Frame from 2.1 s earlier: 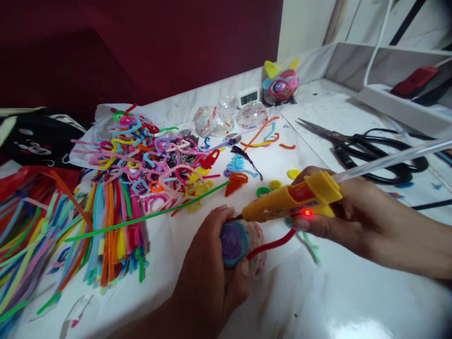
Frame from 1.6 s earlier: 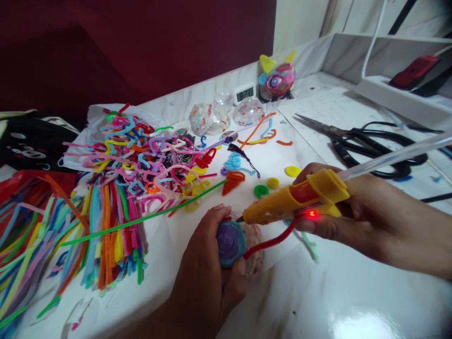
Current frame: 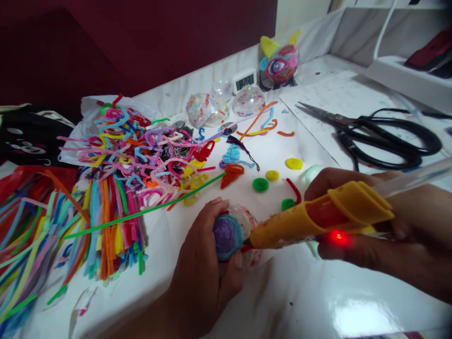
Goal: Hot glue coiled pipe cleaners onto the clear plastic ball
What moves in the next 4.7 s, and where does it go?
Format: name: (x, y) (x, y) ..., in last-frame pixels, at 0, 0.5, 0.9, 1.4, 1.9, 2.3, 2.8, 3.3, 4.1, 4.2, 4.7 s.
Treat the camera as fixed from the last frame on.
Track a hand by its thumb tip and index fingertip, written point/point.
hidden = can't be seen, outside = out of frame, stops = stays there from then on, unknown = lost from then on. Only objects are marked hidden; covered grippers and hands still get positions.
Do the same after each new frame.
yellow hot glue gun: hidden hidden hidden (298, 189) (315, 144) (276, 146) (239, 167) (234, 172) stops
clear plastic ball with purple and blue coil: (235, 237) (234, 239) (235, 240) (235, 240) (234, 236) (233, 237) (234, 239) (234, 240) (236, 241) (236, 242) (229, 249)
red pipe cleaner: (294, 189) (266, 239) (269, 237) (269, 238) (276, 230) (275, 230) (273, 233) (269, 234) (244, 232) (245, 233) (241, 228)
left hand: (233, 252)/(220, 206) (233, 251)/(222, 207) (233, 253)/(220, 207) (233, 252)/(220, 206) (230, 247)/(220, 206) (229, 247)/(219, 207) (232, 248)/(220, 208) (235, 250)/(223, 210) (236, 251)/(232, 213) (236, 251)/(232, 213) (242, 262)/(221, 208)

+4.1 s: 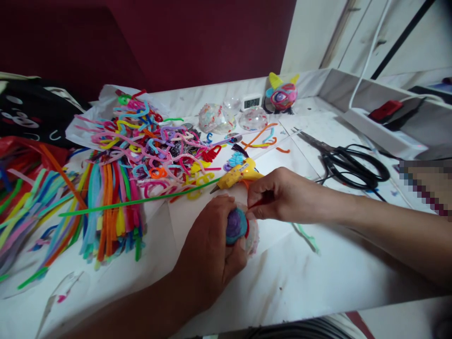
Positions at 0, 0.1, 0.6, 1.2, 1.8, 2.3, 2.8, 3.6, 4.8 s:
red pipe cleaner: (248, 222) (248, 222) (245, 218) (246, 218) (244, 215) (246, 218) (241, 213) (250, 217) (264, 228)
left hand: (238, 238)/(239, 204) (238, 239)/(240, 204) (245, 246)/(231, 198) (243, 255)/(224, 211) (250, 239)/(247, 211) (243, 236)/(246, 210) (243, 236)/(249, 212) (252, 253)/(244, 198) (252, 244)/(259, 215)
right hand: (251, 218)/(256, 217) (250, 217)/(254, 216) (248, 218)/(255, 215) (250, 220)/(258, 220) (252, 225)/(255, 229) (253, 213)/(252, 220) (250, 208)/(248, 217) (260, 217)/(260, 227) (263, 233)/(258, 234)

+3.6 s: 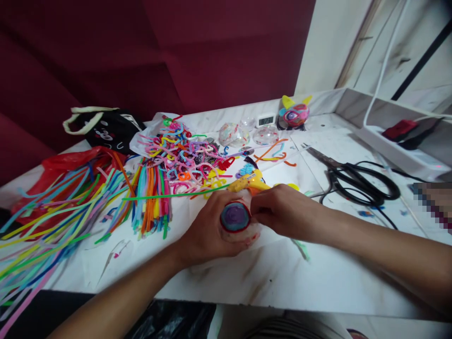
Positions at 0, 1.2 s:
red pipe cleaner: (249, 215) (259, 223)
left hand: (248, 244)/(244, 198) (249, 236)/(255, 213)
right hand: (257, 216)/(258, 224) (257, 227)/(254, 228)

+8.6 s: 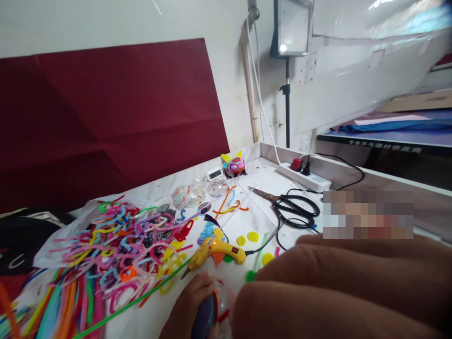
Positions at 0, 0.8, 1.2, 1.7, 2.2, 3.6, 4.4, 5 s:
yellow hot glue gun: (212, 249) (212, 249) (212, 249) (212, 249) (213, 252) (236, 175) (280, 169) (274, 173)
clear plastic ball with purple and blue coil: hidden (214, 315) (214, 319) (212, 319) (209, 322) (197, 338) (219, 326) (219, 326)
red pipe cleaner: hidden (234, 307) (237, 309) (238, 308) (235, 314) (229, 321) (250, 302) (250, 302)

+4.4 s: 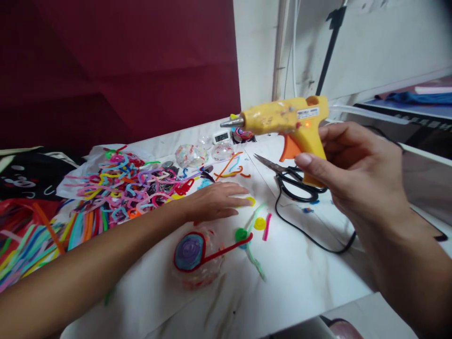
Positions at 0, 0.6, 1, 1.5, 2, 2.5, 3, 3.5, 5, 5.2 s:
yellow hot glue gun: (293, 121) (283, 127) (292, 121) (287, 126) (293, 122) (238, 195) (222, 196) (240, 203) hidden (241, 238)
clear plastic ball with purple and blue coil: (196, 255) (196, 255) (196, 255) (196, 255) (196, 255) (193, 264) (202, 233) (198, 232) (194, 234) (194, 234)
red pipe cleaner: (226, 250) (226, 250) (226, 250) (226, 250) (226, 250) (232, 254) (235, 242) (229, 245) (224, 248) (223, 248)
pale green pipe cleaner: (248, 241) (248, 241) (257, 245) (270, 241) (236, 264) stops
left hand: (234, 211)/(248, 207) (261, 227)/(253, 215) (285, 226)/(283, 211) (259, 241)/(249, 230) (255, 210)/(259, 204) (209, 287)/(191, 233) (212, 257)/(204, 215) (212, 249)/(204, 216) (205, 248)/(200, 214) (204, 248)/(200, 214)
right hand: (291, 161)/(309, 141) (287, 161)/(300, 146) (291, 157)/(307, 140) (288, 160)/(303, 143) (292, 160)/(305, 140) (248, 220)/(245, 197) (232, 223)/(226, 199) (251, 219)/(246, 208) unknown

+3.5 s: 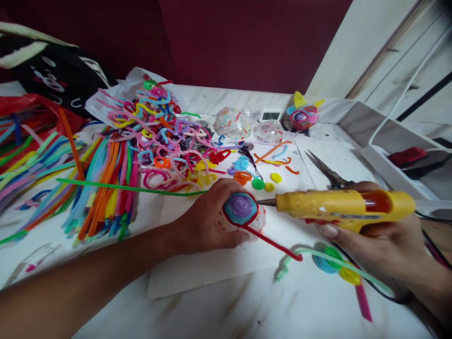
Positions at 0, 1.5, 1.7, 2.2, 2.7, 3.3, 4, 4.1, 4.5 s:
yellow hot glue gun: (343, 207) hidden (328, 254) (319, 252) (318, 255) (321, 256) stops
red pipe cleaner: (271, 242) (265, 244) (265, 244) (266, 244) (259, 239) (259, 238) (258, 238) (258, 238) (265, 242)
left hand: (250, 238)/(249, 198) (238, 233)/(246, 193) stops

